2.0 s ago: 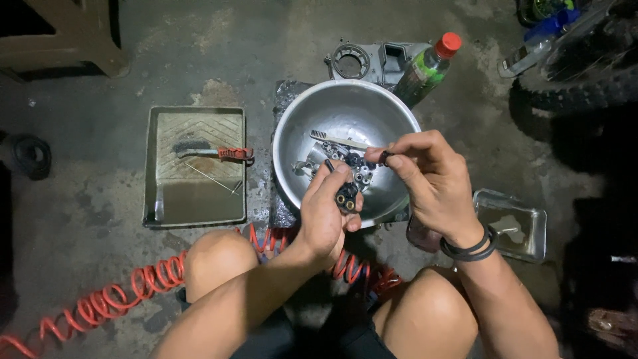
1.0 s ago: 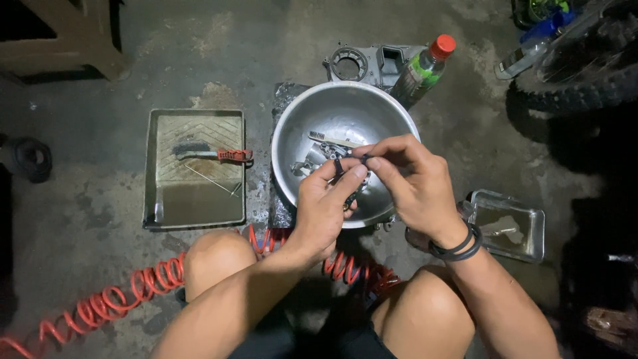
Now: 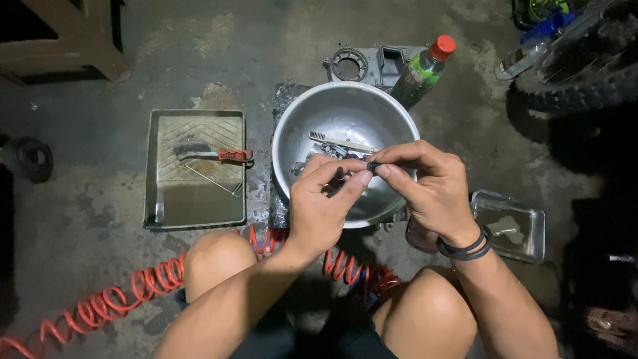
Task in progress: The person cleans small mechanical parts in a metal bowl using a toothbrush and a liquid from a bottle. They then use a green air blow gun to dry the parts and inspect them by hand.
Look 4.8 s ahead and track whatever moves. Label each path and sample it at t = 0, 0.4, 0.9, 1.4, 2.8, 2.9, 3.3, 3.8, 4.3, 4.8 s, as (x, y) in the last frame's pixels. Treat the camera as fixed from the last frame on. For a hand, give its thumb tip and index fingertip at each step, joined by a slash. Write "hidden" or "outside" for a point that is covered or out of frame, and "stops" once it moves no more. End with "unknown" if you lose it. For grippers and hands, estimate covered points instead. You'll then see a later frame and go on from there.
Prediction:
black plastic injector housing with two brass inserts: (337, 181) (338, 180) (336, 184) (336, 185) (339, 181) (338, 180) (338, 180) (347, 189) stops
left hand: (368, 175)/(364, 164) (372, 180)/(363, 167) (372, 180)/(366, 165) (373, 182)/(365, 170) (366, 177)/(369, 166) (365, 175)/(367, 166) (364, 173)/(367, 165) (345, 169)/(370, 166) (342, 171)/(368, 161) (342, 161)/(353, 159)

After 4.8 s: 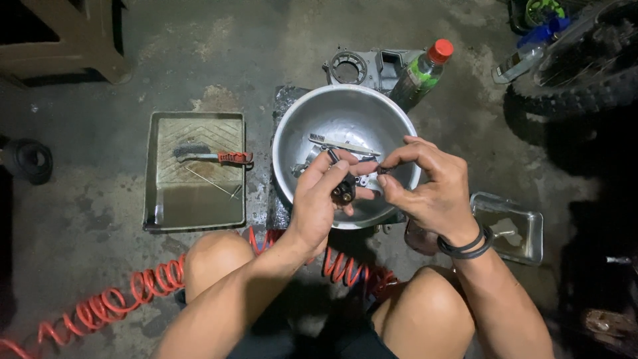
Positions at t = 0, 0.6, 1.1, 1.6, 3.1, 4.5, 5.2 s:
black plastic injector housing with two brass inserts: (343, 186) (318, 185) (328, 189) (342, 192) (340, 188) (352, 210) (384, 226)
small black rubber seal ring: (382, 171) (381, 174) (380, 178) (374, 176) (369, 179) (392, 174) (427, 216)
left hand: (341, 162)/(352, 160) (301, 153)/(311, 163) (322, 165)/(325, 169) (359, 181)/(362, 177) (360, 181)/(362, 178) (340, 181)/(368, 181) (364, 224)/(378, 213)
right hand: (381, 172)/(388, 166) (377, 176)/(386, 168) (374, 180)/(382, 172) (370, 177)/(377, 173) (371, 182)/(374, 174) (390, 178)/(398, 168) (425, 226)/(432, 212)

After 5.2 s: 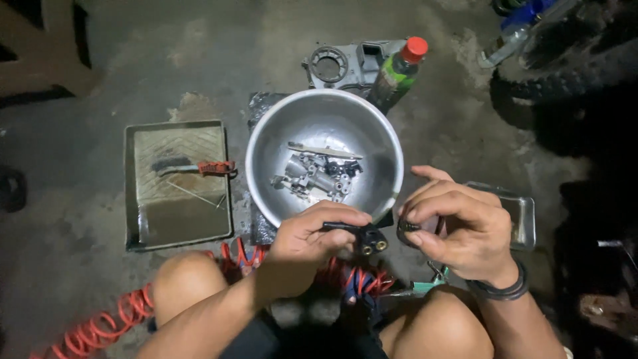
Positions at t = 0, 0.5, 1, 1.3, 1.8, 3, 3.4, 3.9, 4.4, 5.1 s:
black plastic injector housing with two brass inserts: (367, 237) (403, 249) (436, 274) (438, 280) (440, 282) (440, 274) (433, 270) (430, 265) (430, 261) (431, 259)
small black rubber seal ring: (410, 226) (449, 257) (475, 280) (478, 286) (475, 291) (457, 273) (447, 269) hidden hidden hidden
left hand: (345, 236)/(360, 224) (381, 242)/(393, 231) (410, 263)/(428, 259) (418, 268)/(433, 265) (421, 267)/(435, 266) (423, 262)/(435, 261) (419, 256)/(430, 255) (418, 252)/(427, 252) (414, 248)/(425, 247) (414, 249)/(423, 245)
right hand: (408, 237)/(415, 221) (444, 272)/(454, 253) (475, 295)/(486, 278) (476, 299)/(488, 283) (473, 302)/(483, 290) (459, 288)/(465, 274) (452, 282)/(456, 270) (448, 278)/(448, 264) (449, 282)/(455, 262) (448, 270)/(455, 261)

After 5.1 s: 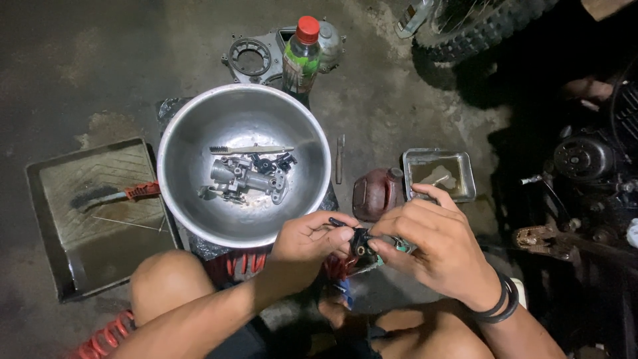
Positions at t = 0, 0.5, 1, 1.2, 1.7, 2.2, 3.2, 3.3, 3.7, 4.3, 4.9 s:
black plastic injector housing with two brass inserts: (360, 241) (363, 242) (361, 242) (361, 243) (361, 241) (361, 244) (358, 244) (358, 244) (353, 231) (350, 222) (342, 220)
left hand: (344, 234)/(355, 228) (344, 235)/(356, 229) (344, 235)/(356, 229) (344, 236)/(356, 230) (343, 233)/(354, 226) (345, 235)/(355, 229) (344, 236)/(353, 231) (344, 236)/(353, 232) (340, 230)/(349, 218) (337, 223)/(342, 209) (332, 220)/(336, 206)
right hand: (375, 249)/(377, 239) (381, 246)/(382, 236) (378, 250)/(378, 243) (376, 251)/(375, 243) (377, 247)/(377, 238) (375, 248)/(377, 238) (373, 250)/(370, 243) (373, 251)/(371, 244) (370, 246)/(366, 231) (367, 231)/(367, 221) (356, 226)/(356, 213)

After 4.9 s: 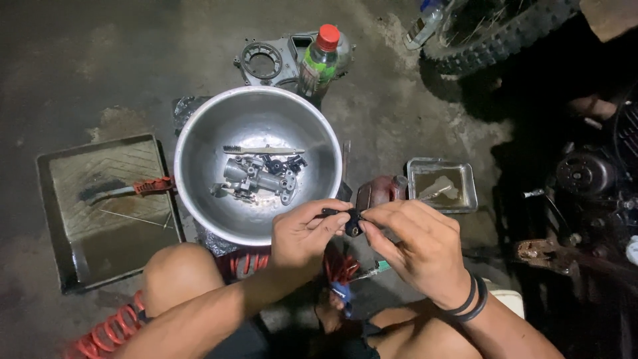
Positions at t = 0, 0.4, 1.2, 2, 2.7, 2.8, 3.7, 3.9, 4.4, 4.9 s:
black plastic injector housing with two brass inserts: (352, 221) (349, 217) (337, 208) (329, 201) (331, 212) (331, 212) (331, 208) (329, 208) (332, 207) (332, 199)
left hand: (341, 221)/(346, 208) (338, 214)/(343, 202) (327, 209)/(328, 195) (321, 199)/(321, 186) (327, 207)/(327, 195) (325, 206)/(326, 194) (329, 199)/(328, 191) (326, 198)/(325, 191) (330, 195)/(329, 187) (345, 211)/(336, 178)
right hand: (366, 228)/(367, 215) (366, 224)/(368, 213) (361, 227)/(349, 202) (355, 228)/(339, 195) (355, 234)/(344, 212) (355, 233)/(343, 207) (347, 210)/(348, 209) (343, 210)/(347, 210) (350, 209)/(345, 207) (350, 211)/(347, 197)

